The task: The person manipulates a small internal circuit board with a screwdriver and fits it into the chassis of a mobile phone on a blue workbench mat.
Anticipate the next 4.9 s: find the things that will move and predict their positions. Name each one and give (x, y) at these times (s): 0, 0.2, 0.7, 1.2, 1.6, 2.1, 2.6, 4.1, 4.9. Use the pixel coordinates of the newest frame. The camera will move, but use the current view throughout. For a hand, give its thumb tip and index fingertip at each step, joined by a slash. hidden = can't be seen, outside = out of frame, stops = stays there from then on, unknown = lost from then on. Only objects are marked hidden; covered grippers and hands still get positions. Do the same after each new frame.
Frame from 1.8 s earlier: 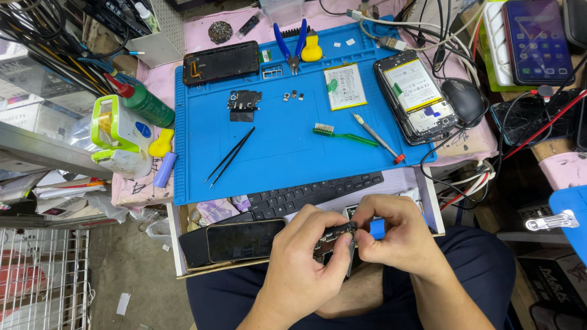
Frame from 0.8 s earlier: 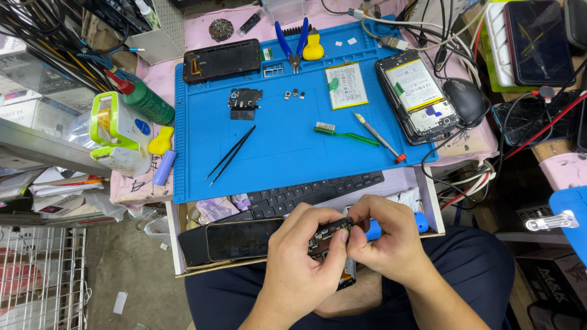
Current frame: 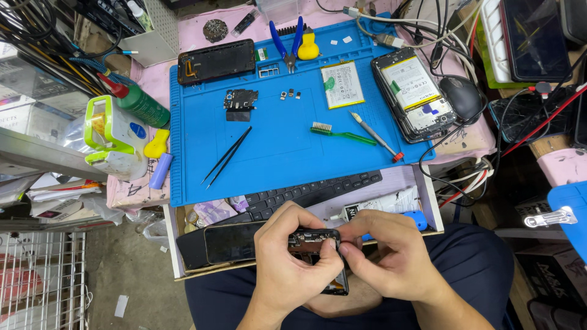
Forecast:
opened phone chassis with orange flex cables: (321, 257) (323, 257) (311, 223) (294, 171) (300, 162) stops
green toothbrush: (343, 134) (343, 134) (343, 134) (343, 134) (343, 134) (343, 134) (343, 134) (331, 221) (347, 220)
tiny square camera module: (283, 94) (283, 94) (283, 94) (283, 94) (300, 127) (325, 177) (357, 242) (313, 209) (309, 203)
left hand: (330, 242)/(316, 231) (330, 232)/(316, 225) (289, 197)/(276, 165) (270, 150)/(252, 138) (280, 97)/(278, 83) (301, 156)/(300, 144) (344, 245)/(341, 231) (308, 213)/(303, 199) (302, 209)/(298, 193)
right hand: (347, 248)/(342, 236) (345, 245)/(339, 227) (341, 197)/(337, 176) (330, 200)/(327, 185) (322, 204)/(336, 196) (344, 192)/(347, 175) (356, 239)/(354, 229) (337, 231)/(323, 195) (356, 231)/(343, 191)

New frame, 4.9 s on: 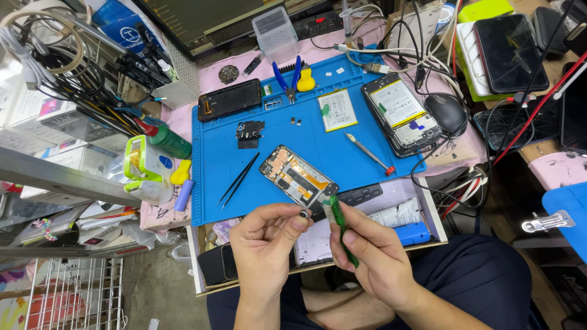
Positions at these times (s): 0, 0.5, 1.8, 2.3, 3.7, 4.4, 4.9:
green toothbrush: (342, 229) (364, 202) (348, 212) (345, 221) (340, 219) (338, 221) (347, 226)
green squeeze bottle with red nozzle: (169, 141) (169, 141) (251, 225) (269, 221) (263, 204) (265, 207) (200, 161)
tiny square camera module: (305, 215) hidden hidden (254, 185) stops
left hand: (301, 221)/(296, 207) (246, 188)/(241, 183) (278, 225)/(266, 191) (281, 236)/(291, 205) (266, 220)/(282, 190) (264, 221)/(278, 192) (219, 163)/(190, 147)
right hand: (351, 239)/(337, 203) (361, 208)/(351, 181) (340, 203)/(332, 184) (335, 201)/(327, 186) (335, 207)/(324, 195) (332, 206)/(319, 195) (338, 214)/(327, 198)

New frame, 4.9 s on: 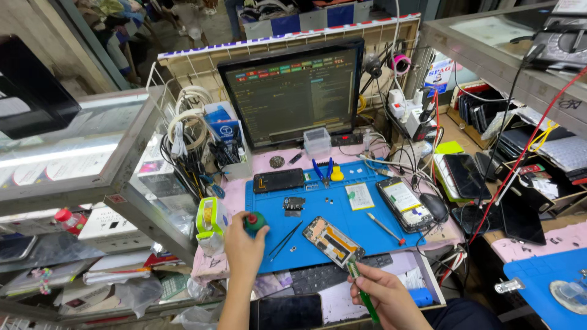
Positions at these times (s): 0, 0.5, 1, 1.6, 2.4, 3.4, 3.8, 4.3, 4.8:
green toothbrush: (363, 291) (363, 296) (358, 297) (367, 272) (372, 269) (368, 263) (365, 266) (369, 268) (361, 277)
left hand: (267, 228)/(248, 213) (276, 244)/(273, 236) (302, 248)/(300, 247) (310, 265)/(311, 263) (317, 270)/(318, 263) (335, 276)/(335, 271) (333, 272)/(333, 268) stops
right hand: (358, 278)/(346, 267) (359, 284)/(349, 272) (354, 286)/(348, 273) (366, 267)/(362, 255) (372, 264)/(368, 253) (367, 258)/(364, 250) (365, 261)/(362, 250) (370, 262)/(364, 251) (366, 269)/(362, 258)

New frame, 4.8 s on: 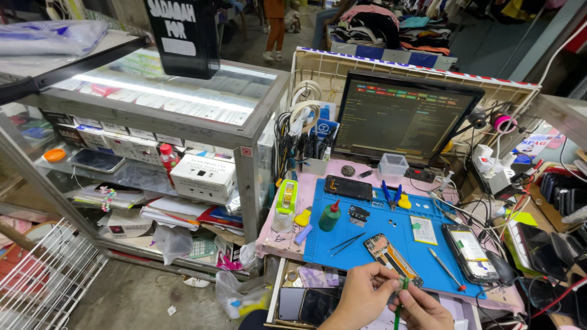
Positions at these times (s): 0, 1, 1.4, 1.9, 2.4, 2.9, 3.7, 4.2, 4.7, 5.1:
green toothbrush: (400, 303) (408, 298) (410, 298) (409, 298) (407, 304) (408, 303) (405, 309) (398, 312) (394, 312) (383, 311)
left hand: (397, 282)/(398, 280) (417, 281)/(418, 278) (417, 280)/(418, 276) (419, 277)/(419, 273) (415, 278)/(416, 275) (409, 284)/(410, 280) (404, 284)/(405, 280) (395, 284)/(397, 280) (385, 289)/(388, 286) (373, 288)/(375, 285)
right hand: (408, 297)/(405, 286) (411, 297)/(409, 284) (416, 294)/(413, 280) (413, 293)/(411, 278) (415, 293)/(412, 278) (411, 294)/(409, 279) (411, 296)/(405, 283) (404, 300)/(397, 286) (400, 299)/(396, 286) (388, 296)/(382, 283)

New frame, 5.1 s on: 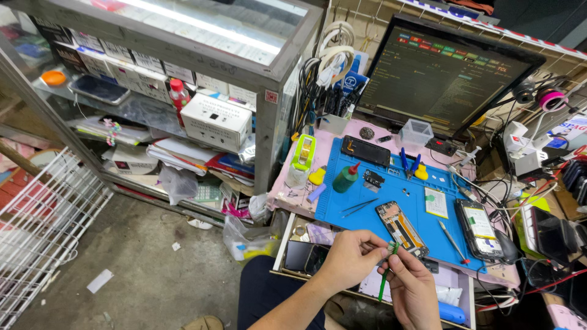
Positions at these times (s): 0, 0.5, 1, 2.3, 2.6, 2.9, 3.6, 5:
green toothbrush: (387, 270) (383, 265) (378, 266) (405, 273) (411, 274) (419, 275) (426, 273) (422, 279)
tiny square camera module: hidden hidden hidden (396, 241) (412, 241) (419, 249) (428, 258) (416, 257)
left hand: (384, 249)/(386, 247) (381, 243)/(380, 242) (375, 244)/(377, 242) (391, 239)/(391, 233) (410, 241)/(408, 235) (415, 250)/(415, 239) (419, 259)/(423, 256) (413, 257)/(414, 252)
right hand: (395, 258)/(390, 245) (393, 252)/(388, 241) (388, 255)/(382, 243) (415, 263)/(409, 252) (421, 264)/(414, 252) (426, 270)/(422, 255) (425, 272)/(421, 258) (426, 272)/(419, 259)

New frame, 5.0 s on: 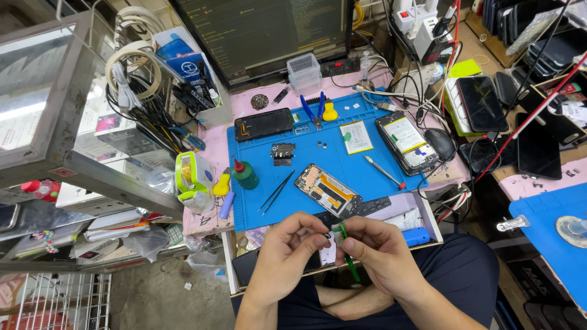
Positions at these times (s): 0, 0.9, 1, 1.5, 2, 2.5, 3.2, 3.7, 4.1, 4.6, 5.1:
green toothbrush: (348, 251) (334, 243) (329, 249) (335, 238) (332, 246) (339, 237) (348, 231) (345, 238) (342, 240) (337, 247) (344, 239)
left hand: (323, 239)/(324, 231) (309, 238)/(310, 232) (302, 236)/(303, 232) (292, 250)/(294, 246) (290, 248)/(292, 243) (292, 249)/(294, 242) (297, 250)/(299, 245) (299, 246)/(300, 242) (303, 246)/(305, 240) (302, 244)/(305, 238) (310, 246)/(314, 240)
right hand: (349, 242)/(340, 229) (337, 234)/(331, 219) (331, 239)/(326, 224) (338, 230)/(333, 215) (334, 236)/(329, 220) (343, 229)/(337, 212) (354, 221)/(347, 205) (350, 230)/(343, 213) (345, 233)/(340, 216) (340, 238)/(335, 221) (347, 231)/(343, 215)

